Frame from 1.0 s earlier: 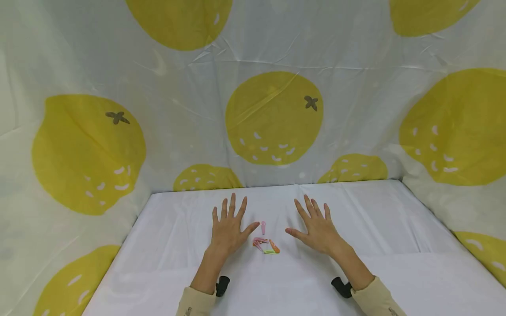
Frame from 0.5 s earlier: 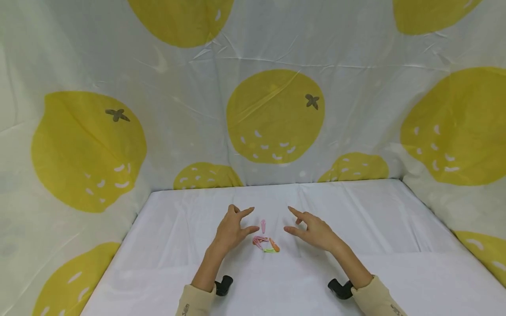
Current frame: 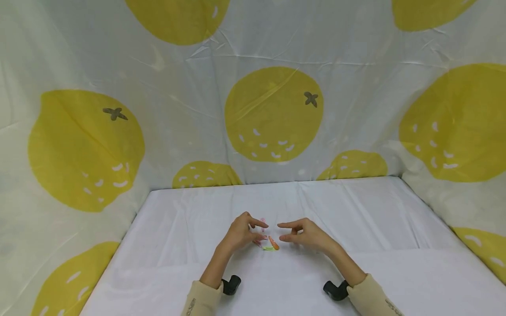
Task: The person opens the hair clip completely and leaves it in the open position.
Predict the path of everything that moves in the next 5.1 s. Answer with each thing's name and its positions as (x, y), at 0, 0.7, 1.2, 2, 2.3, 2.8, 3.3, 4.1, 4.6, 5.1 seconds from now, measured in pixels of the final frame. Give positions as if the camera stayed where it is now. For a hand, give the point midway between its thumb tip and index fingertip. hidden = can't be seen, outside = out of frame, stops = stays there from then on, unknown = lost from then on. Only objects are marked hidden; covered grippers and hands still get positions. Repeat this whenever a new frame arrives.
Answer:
orange hair clip: (274, 243) (274, 243) (274, 243) (273, 240) (274, 236) (274, 229) (274, 228) (276, 222) stops
left hand: (260, 234) (265, 240) (263, 241) (263, 240) (264, 237) (264, 232) (264, 229) (265, 223) stops
right hand: (274, 234) (273, 247) (273, 245) (272, 242) (273, 237) (274, 231) (274, 229) (277, 223) stops

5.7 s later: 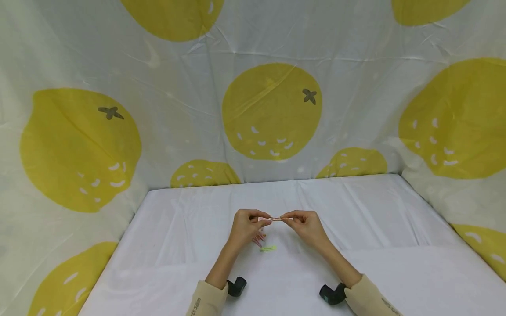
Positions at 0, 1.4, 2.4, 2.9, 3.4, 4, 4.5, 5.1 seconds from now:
orange hair clip: (275, 219) (272, 199) stops
green hair clip: (268, 248) (268, 248) (268, 248) (268, 248) (268, 248) (268, 248) (270, 244) (270, 235)
left hand: (266, 222) (263, 202) (255, 206) (258, 237) (257, 249) (258, 251) (260, 247) (260, 233)
right hand: (277, 220) (273, 199) (276, 205) (270, 233) (268, 247) (268, 249) (271, 246) (270, 240)

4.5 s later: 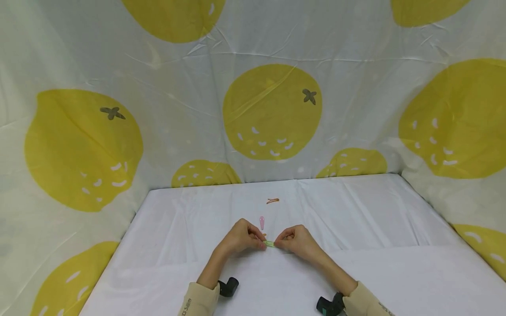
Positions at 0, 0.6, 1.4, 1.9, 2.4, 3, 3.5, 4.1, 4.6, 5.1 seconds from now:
green hair clip: (270, 243) (270, 234) (272, 226) (273, 220) stops
left hand: (260, 247) (260, 232) (262, 225) stops
right hand: (271, 245) (270, 239) (271, 229) (272, 222) stops

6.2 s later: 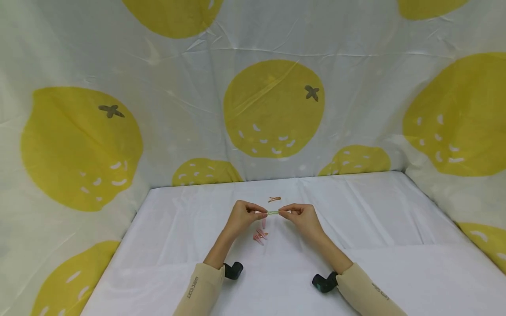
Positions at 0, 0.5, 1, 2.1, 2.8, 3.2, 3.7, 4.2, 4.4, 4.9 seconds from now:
left hand: (262, 215) (263, 206) (263, 207) (261, 204) (255, 218) stops
right hand: (274, 213) (275, 203) (275, 204) (275, 201) (278, 213) (270, 221) (263, 223) stops

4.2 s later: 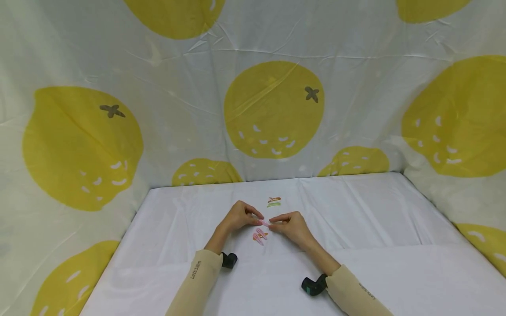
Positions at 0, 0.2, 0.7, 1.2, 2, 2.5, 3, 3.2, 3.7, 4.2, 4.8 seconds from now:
pink hair clip: (266, 223) (266, 223) (266, 224) (267, 217) (273, 217) (276, 218) (277, 224) (276, 225) (272, 215) stops
left hand: (257, 221) (257, 222) (255, 221) (256, 213) (264, 222) (268, 223) (271, 226) (271, 226) (266, 216) (265, 216) (264, 221)
right hand: (264, 225) (264, 226) (265, 226) (267, 220) (273, 214) (275, 213) (271, 218) (270, 219) (267, 224) (271, 219) (272, 219)

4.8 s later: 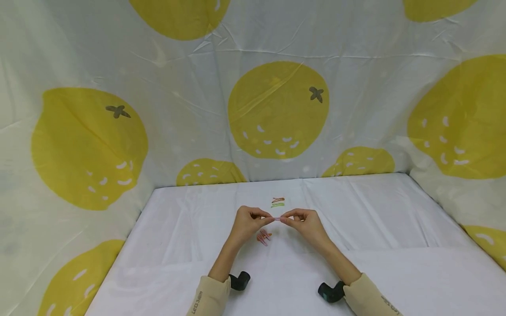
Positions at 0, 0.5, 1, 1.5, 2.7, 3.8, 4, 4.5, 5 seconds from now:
left hand: (268, 221) (269, 220) (269, 217) (270, 218) (271, 218) (269, 217) (267, 213) stops
right hand: (276, 220) (276, 218) (278, 216) (278, 217) (279, 217) (279, 214) (278, 211) stops

